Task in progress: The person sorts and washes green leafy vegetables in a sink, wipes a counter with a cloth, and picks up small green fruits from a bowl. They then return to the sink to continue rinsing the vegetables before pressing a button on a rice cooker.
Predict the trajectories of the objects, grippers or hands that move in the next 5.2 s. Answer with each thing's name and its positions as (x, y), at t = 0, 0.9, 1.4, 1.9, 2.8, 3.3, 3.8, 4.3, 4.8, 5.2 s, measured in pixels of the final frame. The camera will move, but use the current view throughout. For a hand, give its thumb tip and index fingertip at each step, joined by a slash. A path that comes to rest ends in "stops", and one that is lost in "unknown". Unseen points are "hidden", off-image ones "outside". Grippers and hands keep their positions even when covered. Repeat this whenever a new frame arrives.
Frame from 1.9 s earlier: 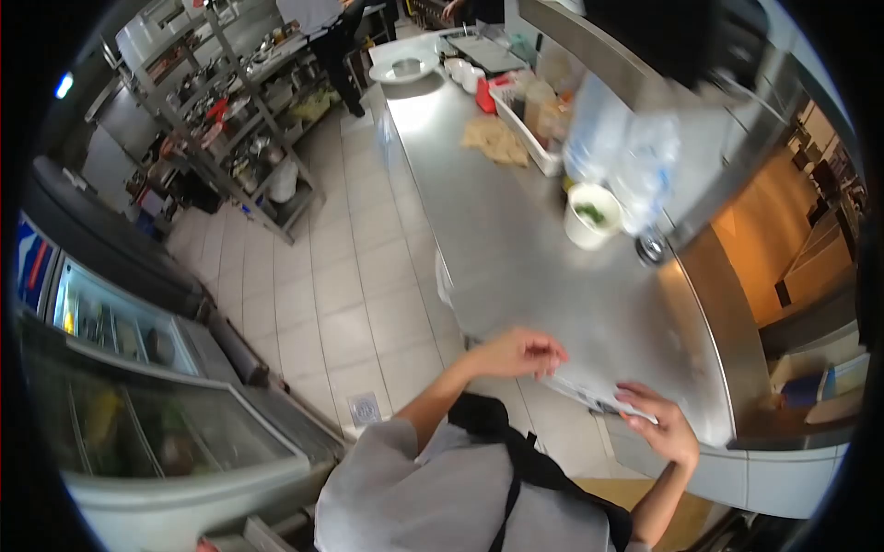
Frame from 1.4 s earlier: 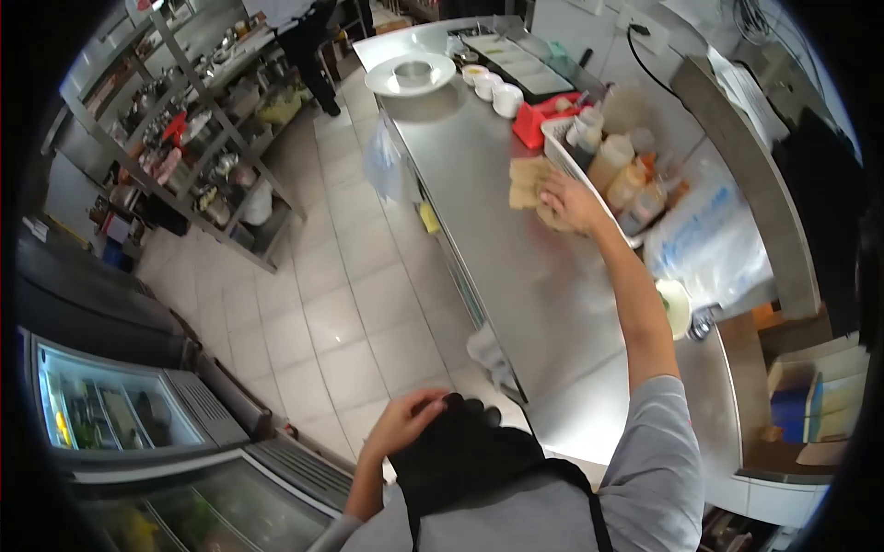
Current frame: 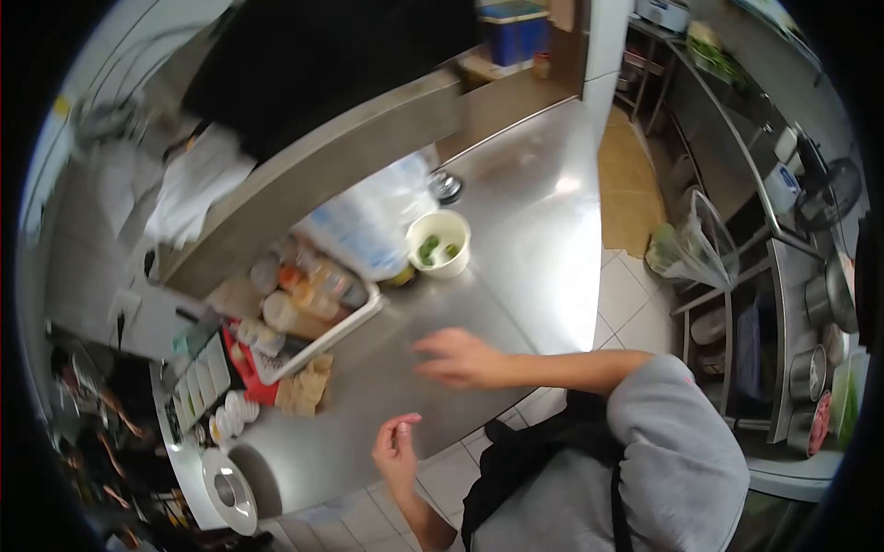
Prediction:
clear plastic strip curtain: hidden hidden outside outside outside (453, 10) hidden hidden hidden hidden
left hand: (401, 418)/(409, 412) (664, 142)/(663, 145) (670, 79)/(670, 82) (624, 38)/(614, 31) (492, 2)/(481, 5) outside (447, 29)/(455, 29) (373, 72)/(376, 80) (351, 102)/(351, 111) (353, 99)/(350, 107)
right hand: (438, 375)/(421, 368) (695, 195)/(695, 189) (694, 137)/(693, 134) (631, 41)/(624, 34) (498, 30)/(492, 27) (421, 48)/(417, 55) (305, 120)/(298, 127) (248, 204)/(230, 216) (252, 210)/(239, 219) (247, 212)/(238, 220)

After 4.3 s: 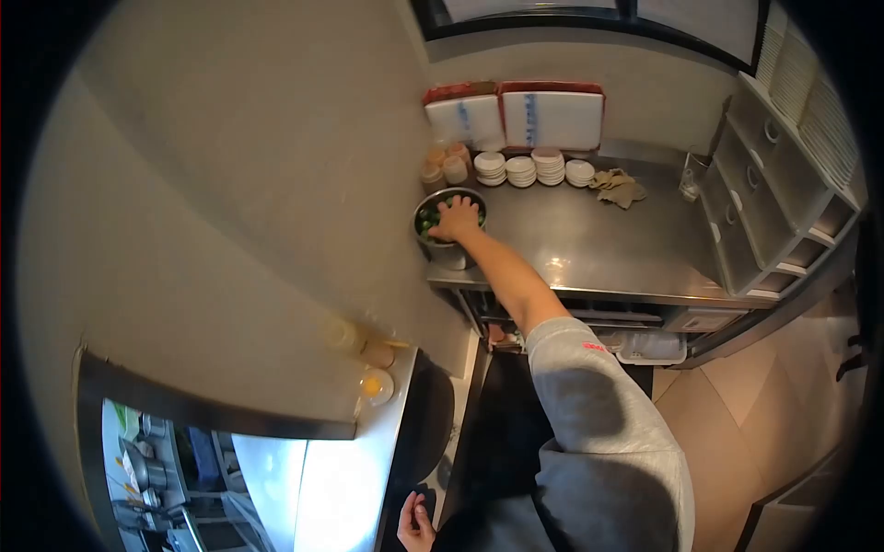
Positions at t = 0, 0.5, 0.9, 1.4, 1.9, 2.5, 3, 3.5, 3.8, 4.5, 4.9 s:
handful of small green citrus fruits: hidden hidden hidden (426, 222) outside outside outside outside outside (244, 366) (273, 350)
left hand: (420, 506)/(414, 495) (461, 448)/(456, 437) (479, 459)/(474, 444) (445, 541)/(433, 531) outside unknown
right hand: (431, 230)/(443, 202) (441, 234)/(436, 214) (443, 226)/(435, 213) (402, 243)/(404, 236) outside outside outside outside outside (215, 374)/(223, 371) (239, 364)/(244, 362)

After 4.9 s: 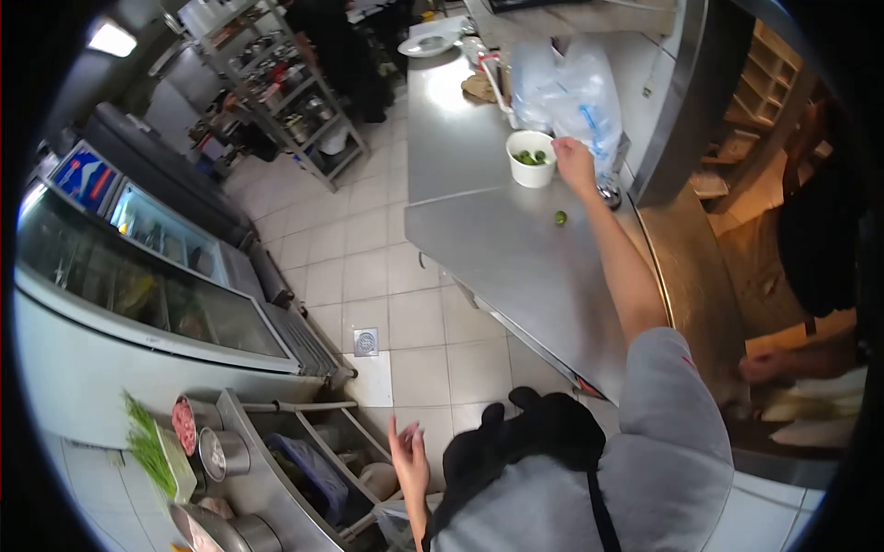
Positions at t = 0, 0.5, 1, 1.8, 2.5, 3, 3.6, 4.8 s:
left hand: (416, 433)/(392, 415) (468, 355)/(464, 328) (467, 396)/(462, 374) outside outside unknown
right hand: (552, 143)/(551, 144) (546, 165)/(545, 154) (547, 178)/(543, 172) outside unknown

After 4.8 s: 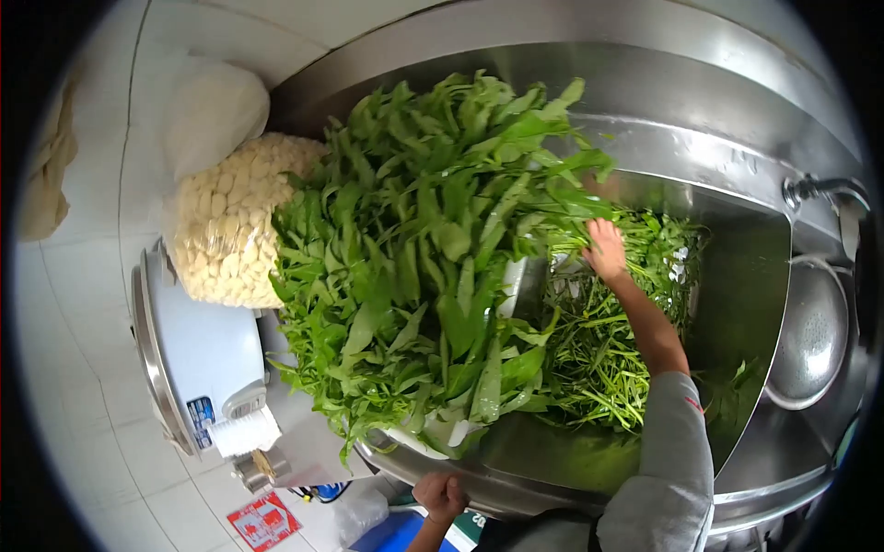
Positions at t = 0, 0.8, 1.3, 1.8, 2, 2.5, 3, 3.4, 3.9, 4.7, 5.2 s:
bunch of long-stemmed leafy greens: (622, 246) (655, 253) (657, 269) (661, 266) (653, 262) (681, 268) (762, 397) (750, 425) (749, 438) (701, 495) (726, 475)
left hand: (454, 473)/(457, 473) (445, 467)/(439, 473) (616, 369)/(613, 343) (631, 258)/(624, 224) (596, 262)/(597, 237) (656, 269)/(661, 257) (688, 400)/(700, 378) (717, 482)/(739, 439) (721, 480)/(737, 460) (683, 510)/(707, 459) (631, 492)/(626, 462)
right hand: (589, 244)/(587, 222) (602, 241)/(609, 223) (611, 251)/(619, 230) (626, 270)/(631, 237) (639, 248)/(649, 235) (682, 256)/(683, 220) (810, 360)/(793, 372) (811, 404)/(804, 413) (815, 407)/(806, 423) (720, 512)/(723, 498) (776, 493)/(767, 458)

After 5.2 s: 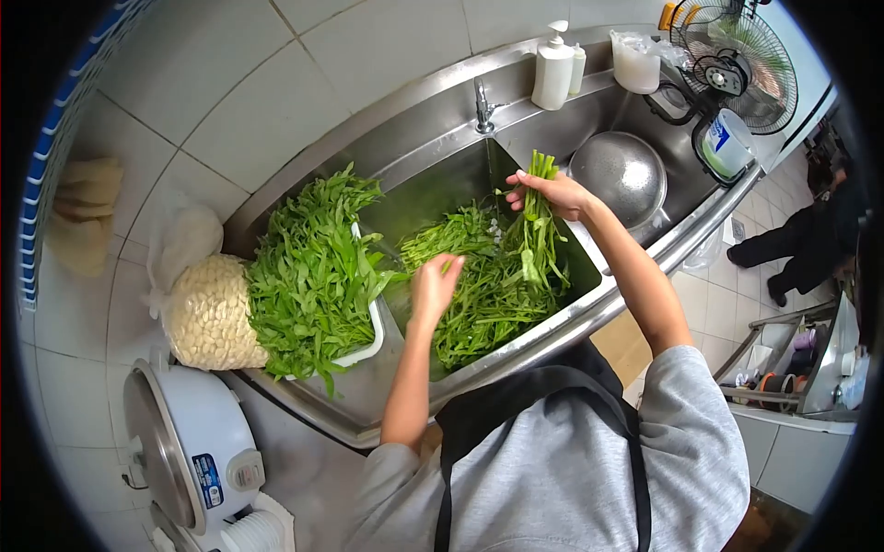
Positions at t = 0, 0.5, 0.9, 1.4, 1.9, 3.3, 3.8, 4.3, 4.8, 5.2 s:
bunch of long-stemmed leafy greens: (537, 224) (511, 240) (518, 239) (543, 228) (509, 229) (542, 251) (557, 242) (550, 241) (543, 248) (552, 243)
left hand: (464, 256)/(454, 255) (495, 223)/(489, 221) (486, 230)/(481, 237) (444, 221)/(451, 223) (477, 242)/(482, 256) (516, 228)/(503, 227) (489, 203)/(482, 198) (515, 221)/(509, 217) (461, 218)/(470, 228) (534, 257)/(526, 256)
right hand: (518, 171)/(509, 181) (487, 197)/(483, 203) (493, 216)/(489, 212) (518, 192)/(511, 191) (474, 199)/(477, 202) (515, 217)/(519, 222) (529, 202)/(536, 212) (522, 205)/(528, 214) (520, 198)/(524, 211) (548, 178)/(544, 193)

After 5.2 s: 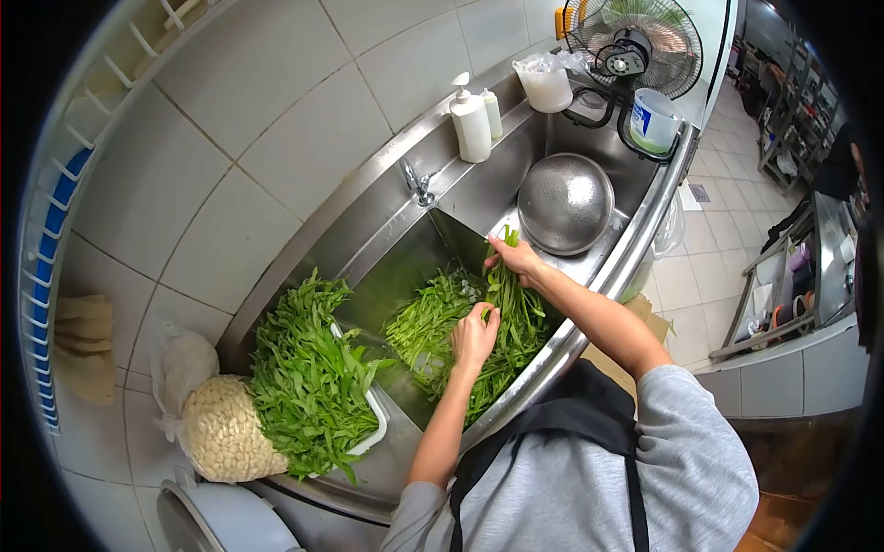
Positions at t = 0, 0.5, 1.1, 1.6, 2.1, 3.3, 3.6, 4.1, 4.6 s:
bunch of long-stemmed leafy greens: (511, 290) (514, 292) (513, 288) (517, 294) (511, 311) (518, 287) (517, 282) (505, 278) (500, 287)
left hand: (498, 309)/(491, 310) (493, 303)/(486, 308) (476, 285)/(474, 283) (487, 295)/(483, 292) (485, 292)/(475, 287) (471, 276)/(464, 274) (457, 279)/(459, 287) (435, 310)/(433, 314) (468, 295)/(460, 298)
right hand: (488, 232)/(491, 246) (487, 238)/(495, 260) (477, 251)/(493, 261) (484, 258)/(501, 257) (480, 269)/(497, 264) (477, 252)/(492, 260) (472, 250)/(487, 263) (465, 247)/(478, 255) (462, 255)/(471, 259)

